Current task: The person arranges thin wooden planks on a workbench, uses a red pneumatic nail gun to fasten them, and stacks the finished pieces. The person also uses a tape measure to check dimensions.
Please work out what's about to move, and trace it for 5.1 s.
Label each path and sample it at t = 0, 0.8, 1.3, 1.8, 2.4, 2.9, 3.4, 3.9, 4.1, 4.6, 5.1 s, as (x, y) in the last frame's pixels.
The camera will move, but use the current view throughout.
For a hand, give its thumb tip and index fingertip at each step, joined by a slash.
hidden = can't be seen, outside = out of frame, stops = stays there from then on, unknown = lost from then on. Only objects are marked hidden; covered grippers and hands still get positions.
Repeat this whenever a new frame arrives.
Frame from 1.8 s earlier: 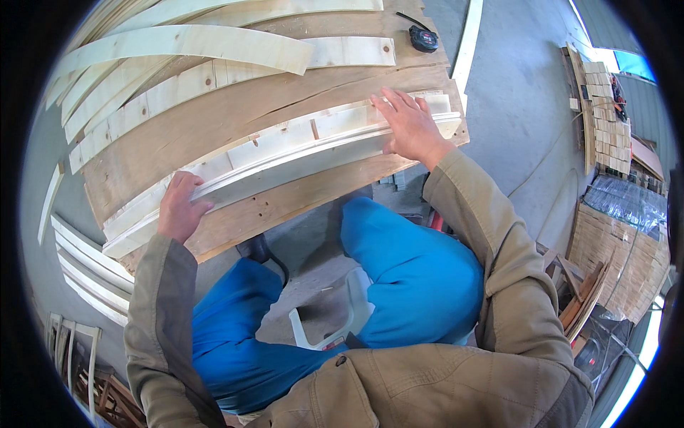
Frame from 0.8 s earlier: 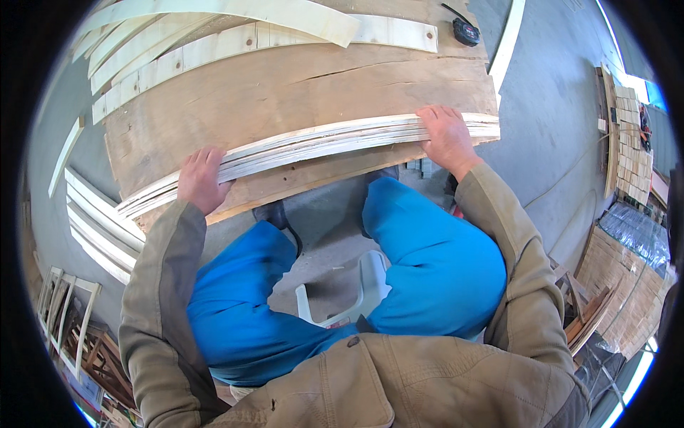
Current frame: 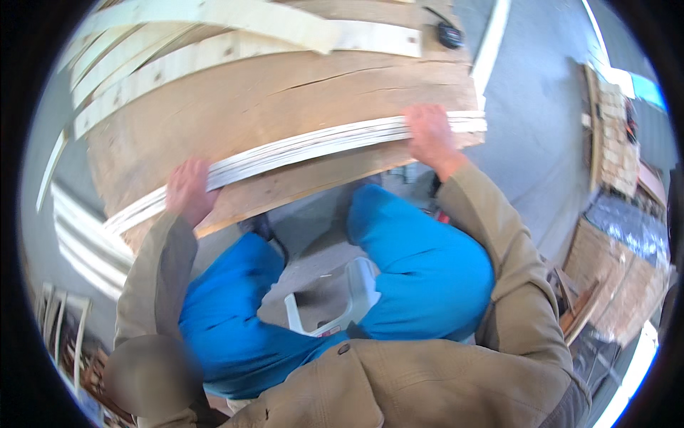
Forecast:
bundle of thin wooden planks: (305, 146) (349, 135) (358, 127) (430, 262) (389, 368) (358, 420) outside outside outside outside outside
left hand: (215, 183)/(206, 166) (308, 166)/(307, 120) (295, 163)/(291, 137) (237, 266)/(219, 242) (207, 314)/(181, 310) (198, 355)/(178, 351) outside unknown
right hand: (411, 126)/(406, 119) (400, 127)/(398, 122) (448, 150)/(489, 104) (552, 311)/(583, 213) outside/(546, 405) outside unknown

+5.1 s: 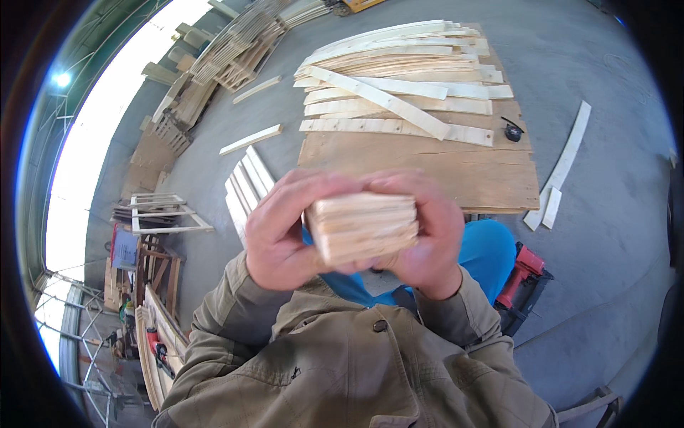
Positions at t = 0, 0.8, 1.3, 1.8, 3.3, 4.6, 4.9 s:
bundle of thin wooden planks: (358, 225) (430, 166) (443, 177) (431, 177) (412, 177) stops
black tape measure: (513, 132) (513, 132) (513, 132) (513, 132) (513, 132) (506, 136) (484, 148)
left hand: (359, 266)/(341, 177) (388, 183)/(384, 161) (431, 181)/(431, 171) (413, 184)/(417, 173) (449, 190)/(450, 177) (452, 189)/(450, 175) (454, 187)/(451, 174)
right hand: (347, 268)/(378, 184) (526, 189)/(522, 153) (529, 200)/(550, 194) (489, 197)/(491, 169) (483, 186)/(480, 178) (505, 129)/(507, 129) (482, 154)/(487, 139)

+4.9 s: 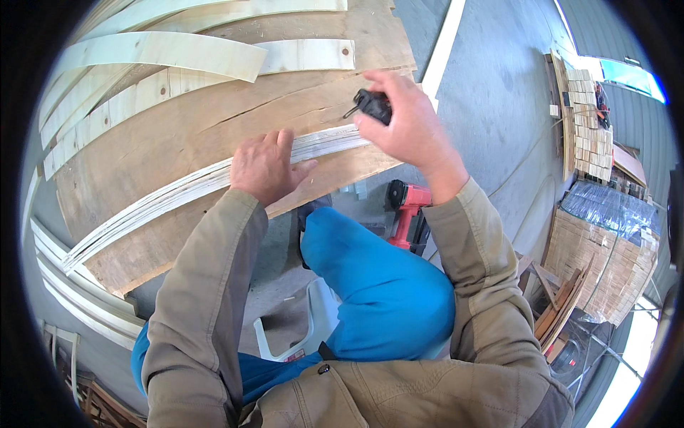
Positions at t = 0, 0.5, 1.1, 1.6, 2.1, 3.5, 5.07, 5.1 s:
bundle of thin wooden planks: (222, 174) (211, 179) (205, 181) (218, 176) (219, 175) (217, 174) (189, 186) (187, 186)
black tape measure: (374, 106) (311, 140) (338, 113) (449, 133) (418, 225) (342, 263) (333, 153) (333, 153)
right hand: (364, 113)/(368, 76) (315, 152)/(290, 109) (339, 135)/(319, 103) (435, 132)/(434, 129) (412, 199)/(407, 204) (333, 240)/(336, 244) (335, 118)/(326, 125) (334, 118)/(326, 124)

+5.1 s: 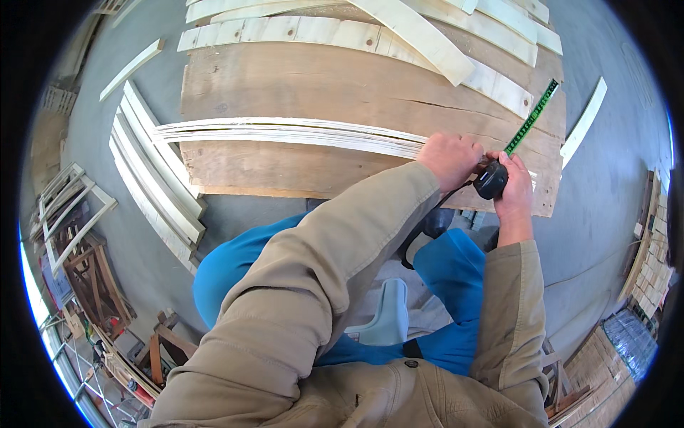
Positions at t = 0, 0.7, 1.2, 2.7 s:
bundle of thin wooden planks: (347, 136) (340, 133) (327, 132) (328, 133)
black tape measure: (491, 180) (494, 178) (481, 191) (307, 244)
left hand: (465, 166)/(468, 155) (268, 146)/(272, 109) (284, 141)/(283, 123) (282, 139)/(280, 122)
right hand: (502, 153)/(492, 153) (505, 152)/(498, 153) (489, 159)/(479, 162) (309, 216)/(305, 223)

